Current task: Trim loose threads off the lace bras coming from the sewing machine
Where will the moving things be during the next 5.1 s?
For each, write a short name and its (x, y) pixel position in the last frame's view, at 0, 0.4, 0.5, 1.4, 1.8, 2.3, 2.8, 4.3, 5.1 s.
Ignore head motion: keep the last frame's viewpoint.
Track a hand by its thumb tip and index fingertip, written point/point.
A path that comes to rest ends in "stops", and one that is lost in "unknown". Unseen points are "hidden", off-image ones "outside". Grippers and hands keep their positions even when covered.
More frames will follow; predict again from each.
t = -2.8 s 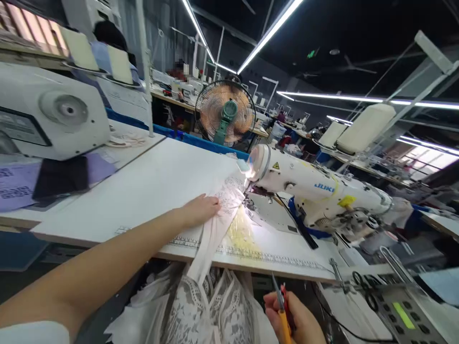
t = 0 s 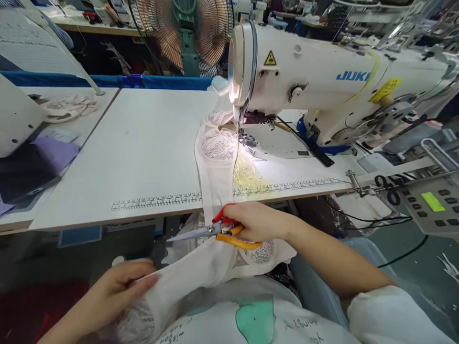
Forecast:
scissors with orange and red handles: (219, 231) (216, 234) (213, 229) (213, 220) (243, 211) (242, 251) (237, 250) (242, 252) (279, 254)
pale lace bra piece: (179, 282) (217, 263) (220, 259) (218, 258) (217, 254) (209, 257) (208, 259) (225, 265) (231, 263)
left hand: (158, 271)/(148, 298) (201, 258)/(208, 253) (211, 250)/(216, 250) (223, 238)/(223, 240) (217, 233)/(216, 241) (210, 233)/(208, 242) (210, 232)/(205, 243) (233, 250)/(235, 257) (221, 230)/(223, 235)
right hand: (235, 233)/(225, 230) (227, 243)/(232, 233) (227, 241)/(234, 230) (232, 229)/(238, 220) (234, 234)/(243, 218) (242, 279)/(254, 261) (233, 280)/(249, 260) (253, 264)/(244, 254) (265, 265)/(273, 259)

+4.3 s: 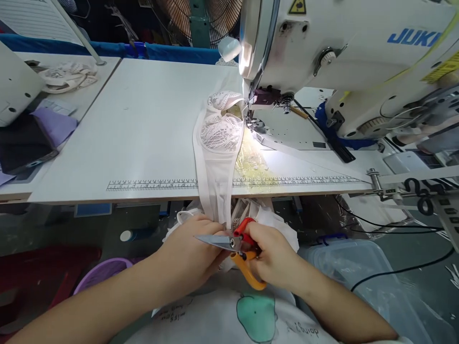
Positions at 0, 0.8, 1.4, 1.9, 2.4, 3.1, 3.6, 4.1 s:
scissors with orange and red handles: (237, 247) (278, 253) (298, 215) (287, 230) (279, 240) (301, 258) (286, 273) (325, 222)
pale lace bra piece: (219, 256) (226, 255) (258, 253) (245, 254) (240, 254) (232, 249) (227, 262) (210, 235)
left hand: (226, 244)/(229, 251) (214, 223)/(217, 228) (264, 227)/(271, 200) (260, 221)/(247, 230) (255, 219)/(241, 224) (252, 217)/(241, 219) unknown
right hand: (247, 261)/(239, 250) (260, 263)/(270, 257) (267, 228)/(277, 220) unknown

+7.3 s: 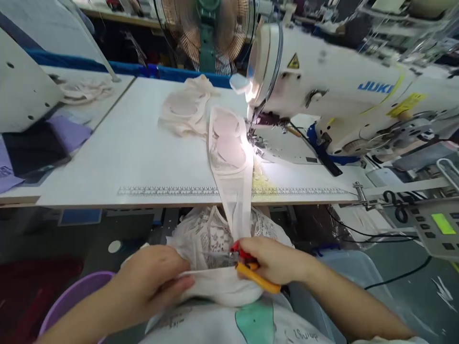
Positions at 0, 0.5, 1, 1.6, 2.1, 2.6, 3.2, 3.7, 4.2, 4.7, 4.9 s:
scissors with orange and red handles: (242, 263) (236, 243) (261, 248) (220, 250) (233, 228) (223, 224) (245, 222) (248, 267) (243, 266) (275, 248) (267, 244)
pale lace bra piece: (215, 282) (207, 267) (227, 266) (227, 272) (226, 258) (226, 258) (221, 253) (216, 259) (215, 262) (232, 262) (240, 273)
left hand: (190, 278)/(186, 287) (176, 266)/(165, 282) (217, 264)/(234, 263) (210, 281)/(228, 267) (215, 249)/(209, 262) (221, 247)/(210, 255) (221, 237)/(222, 248) (218, 239)/(218, 253) (217, 240)/(215, 257) (227, 251)/(231, 234) (242, 256)/(244, 238)
right hand: (245, 278)/(247, 269) (248, 247)/(241, 246) (249, 251)/(245, 243) (237, 252)/(241, 246) (239, 238)/(246, 229) (234, 233)/(242, 226) (239, 250)/(251, 229) (246, 296)/(262, 281) (235, 293)/(255, 279) (250, 267)/(254, 254) (247, 262)/(254, 251)

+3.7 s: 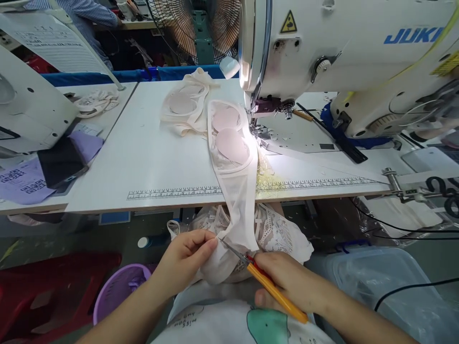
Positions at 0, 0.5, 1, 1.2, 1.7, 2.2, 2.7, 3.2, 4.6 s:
scissors with orange and red handles: (254, 268) (248, 267) (279, 251) (270, 247) (330, 239) (270, 253) (283, 257) (321, 245) (295, 247)
pale lace bra piece: (217, 261) (215, 264) (231, 266) (239, 278) (246, 255) (241, 263) (233, 258) (258, 269) (252, 258)
left hand: (218, 240)/(219, 254) (216, 242)/(216, 258) (227, 254)/(231, 235) (242, 259)/(244, 241) (222, 248)/(224, 252) (224, 248)/(233, 254) (202, 234)/(206, 238) (259, 236)/(268, 214) (267, 229)/(251, 237)
right hand: (252, 298)/(269, 283) (239, 295)/(261, 281) (250, 273)/(255, 258) (248, 266)/(255, 254) (310, 233)/(313, 227) (260, 259)/(271, 256) (265, 261)/(278, 257) (290, 253)/(300, 248) (304, 282)/(306, 258)

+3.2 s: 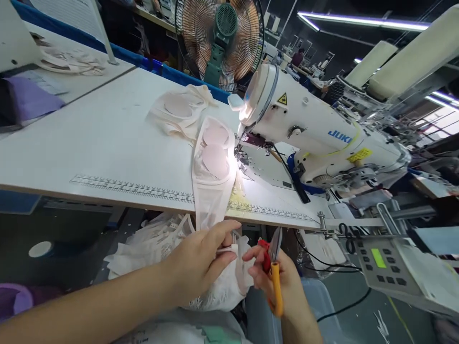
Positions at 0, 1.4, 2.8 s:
scissors with orange and red handles: (273, 266) (252, 266) (268, 267)
pale lace bra piece: (219, 282) (216, 259) (223, 254)
left hand: (225, 249)/(239, 229) (233, 245)/(217, 251) (229, 240)/(213, 249)
right hand: (247, 271)/(256, 268) (255, 297)/(258, 278) (245, 281)/(251, 270)

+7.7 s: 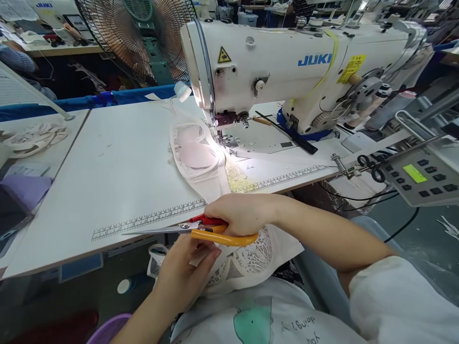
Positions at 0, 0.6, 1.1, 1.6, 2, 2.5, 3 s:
scissors with orange and red handles: (195, 229) (196, 220) (195, 227) (195, 229) (247, 254) (238, 261) (249, 249)
pale lace bra piece: (219, 268) (214, 264) (213, 265) (212, 268) (199, 267) (196, 274) (201, 270)
left hand: (213, 248)/(212, 240) (213, 244)/(206, 249) (210, 246)/(207, 244) (212, 242)/(213, 241) (203, 244)/(203, 252) (204, 248)/(204, 259) (200, 250)/(205, 246)
right hand: (221, 237)/(224, 230) (217, 227)/(225, 218) (216, 233)/(223, 222) (217, 237)/(223, 224) (254, 290)/(260, 260) (239, 298)/(256, 272) (240, 275)/(260, 262)

